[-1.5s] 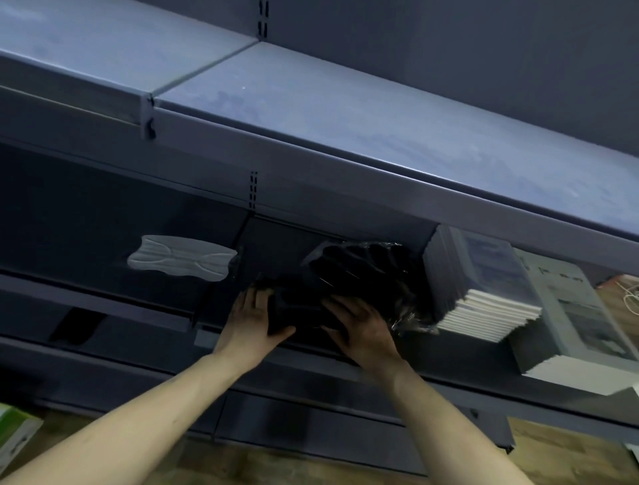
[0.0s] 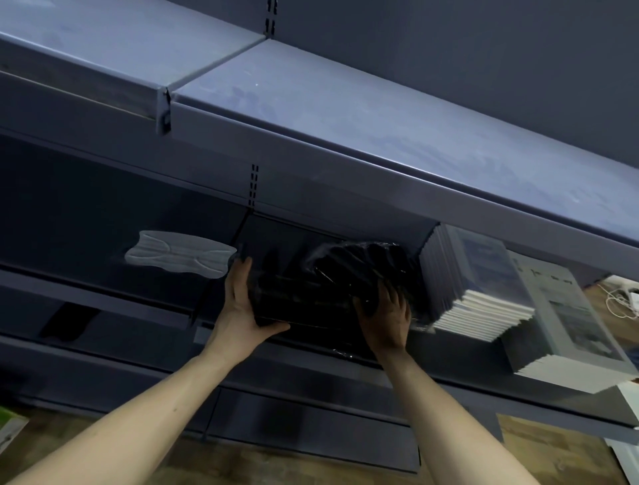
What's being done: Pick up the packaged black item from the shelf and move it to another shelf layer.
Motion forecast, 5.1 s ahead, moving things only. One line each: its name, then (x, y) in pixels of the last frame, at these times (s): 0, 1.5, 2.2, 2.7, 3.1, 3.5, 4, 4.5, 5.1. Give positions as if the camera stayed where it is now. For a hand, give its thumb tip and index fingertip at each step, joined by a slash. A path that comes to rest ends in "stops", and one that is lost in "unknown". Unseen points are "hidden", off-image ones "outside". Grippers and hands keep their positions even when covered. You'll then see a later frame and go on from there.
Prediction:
left hand: (289, 328)/(249, 258) (288, 321)/(241, 258) (298, 334)/(271, 277) (281, 326)/(286, 286) (295, 339)/(289, 290) (288, 321)/(251, 258) (289, 329)/(288, 289) (290, 326)/(289, 292) (291, 332)/(269, 265)
right hand: (357, 299)/(381, 280) (336, 317)/(335, 300) (372, 283)/(368, 285) (351, 296)/(357, 279) (390, 281)/(393, 283) (341, 313)/(338, 292) (399, 304)/(395, 294) (387, 288)/(387, 288) (298, 325)/(320, 287)

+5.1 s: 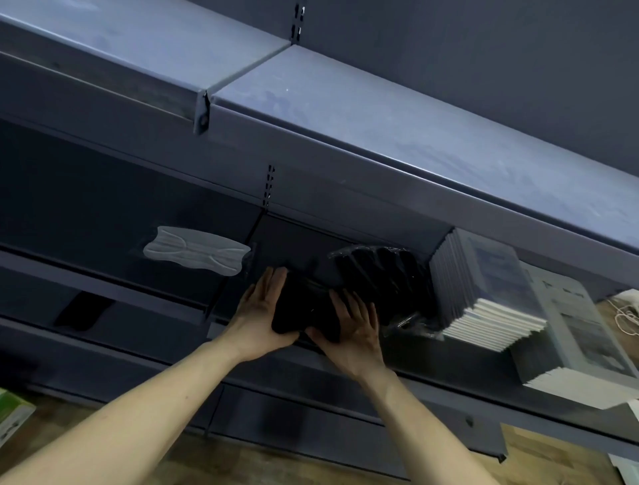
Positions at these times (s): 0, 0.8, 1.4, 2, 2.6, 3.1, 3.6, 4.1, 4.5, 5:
stack of black masks in clear wrappers: (306, 308) (312, 328) (302, 341) (243, 378) outside hidden hidden hidden hidden outside
left hand: (302, 332)/(283, 265) (288, 357)/(308, 291) (274, 353)/(310, 301) (211, 361)/(255, 323) outside unknown
right hand: (310, 326)/(332, 289) (310, 361)/(333, 296) (301, 379)/(329, 317) (303, 396)/(291, 338) outside outside outside outside outside outside

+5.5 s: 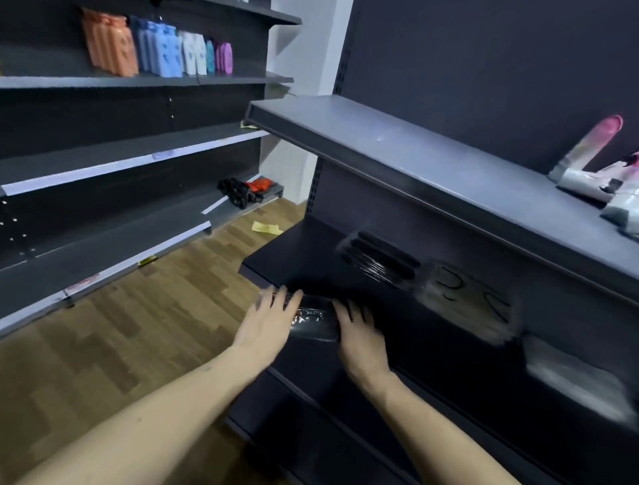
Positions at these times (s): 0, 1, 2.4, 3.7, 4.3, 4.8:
stack of black masks in clear wrappers: (313, 319) (382, 259) (379, 254) hidden hidden hidden
left hand: (263, 347)/(284, 303) (363, 255)/(373, 234) (354, 306)/(361, 280) outside unknown
right hand: (344, 337)/(335, 299) (401, 272)/(412, 257) (373, 318)/(382, 295) unknown

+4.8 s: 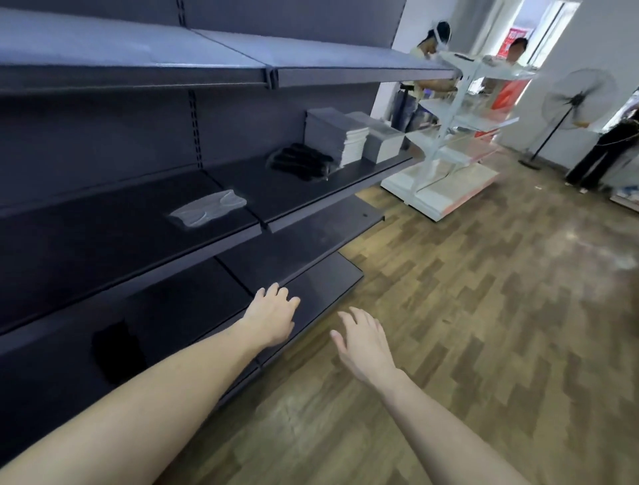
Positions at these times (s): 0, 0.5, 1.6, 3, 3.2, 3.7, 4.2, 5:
left hand: (293, 321)/(293, 299) (318, 229)/(315, 205) (317, 205)/(286, 183) (304, 203)/(281, 192) (293, 204)/(280, 187) (304, 203)/(260, 174) (299, 205)/(280, 198) (304, 199)/(279, 195)
right hand: (335, 327)/(341, 309) (337, 249)/(336, 234) (309, 192)/(300, 185) (302, 178)/(308, 167) (305, 179)/(307, 172) (307, 191)/(299, 189) (303, 179)/(304, 167) (302, 170)/(298, 166)

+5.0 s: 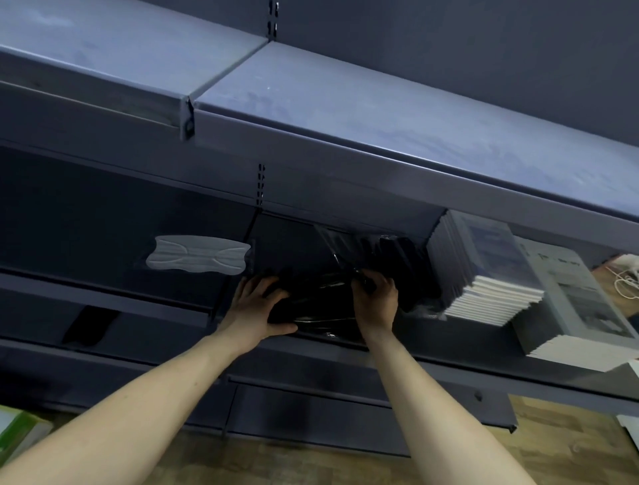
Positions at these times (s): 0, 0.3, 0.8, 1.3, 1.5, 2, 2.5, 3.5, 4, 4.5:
left hand: (298, 328)/(291, 293) (296, 324)/(290, 291) (291, 329)/(294, 296) (289, 320)/(277, 269) (292, 336)/(275, 258) (291, 327)/(285, 299) (291, 326)/(286, 296) (286, 312)/(292, 289) (293, 323)/(293, 282) (295, 333)/(282, 283)
right hand: (356, 282)/(359, 273) (363, 282)/(368, 270) (377, 295)/(371, 288) (358, 308)/(352, 303) (339, 315)/(337, 303) (337, 312)/(360, 281) (396, 311)/(393, 287) (393, 300)/(397, 292) (349, 300)/(354, 282) (387, 291)/(384, 286)

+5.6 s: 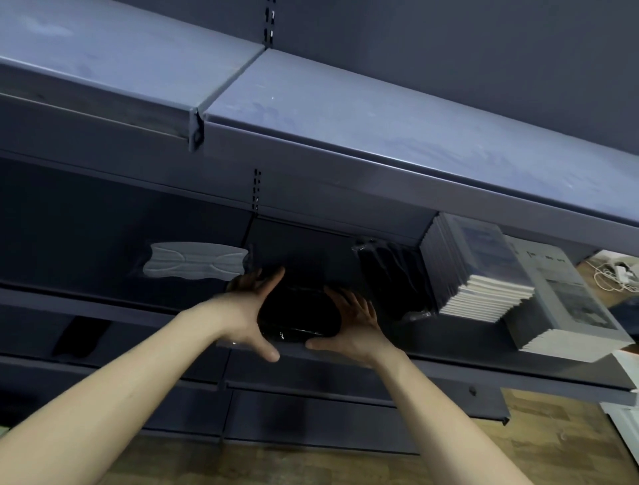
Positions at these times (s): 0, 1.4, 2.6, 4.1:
stack of black masks in clear wrappers: (298, 312) (260, 377) outside outside
left hand: (277, 359)/(286, 266) (200, 390)/(238, 342) unknown
right hand: (307, 343)/(326, 284) (317, 414)/(287, 347) outside outside

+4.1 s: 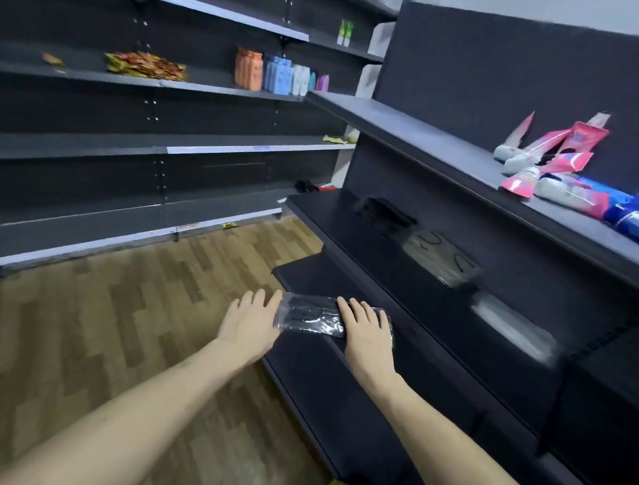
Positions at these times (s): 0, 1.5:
stack of black masks in clear wrappers: (315, 314) (382, 207)
left hand: (282, 318)/(278, 282) (368, 215)/(378, 200)
right hand: (358, 354)/(343, 309) (379, 217)/(402, 203)

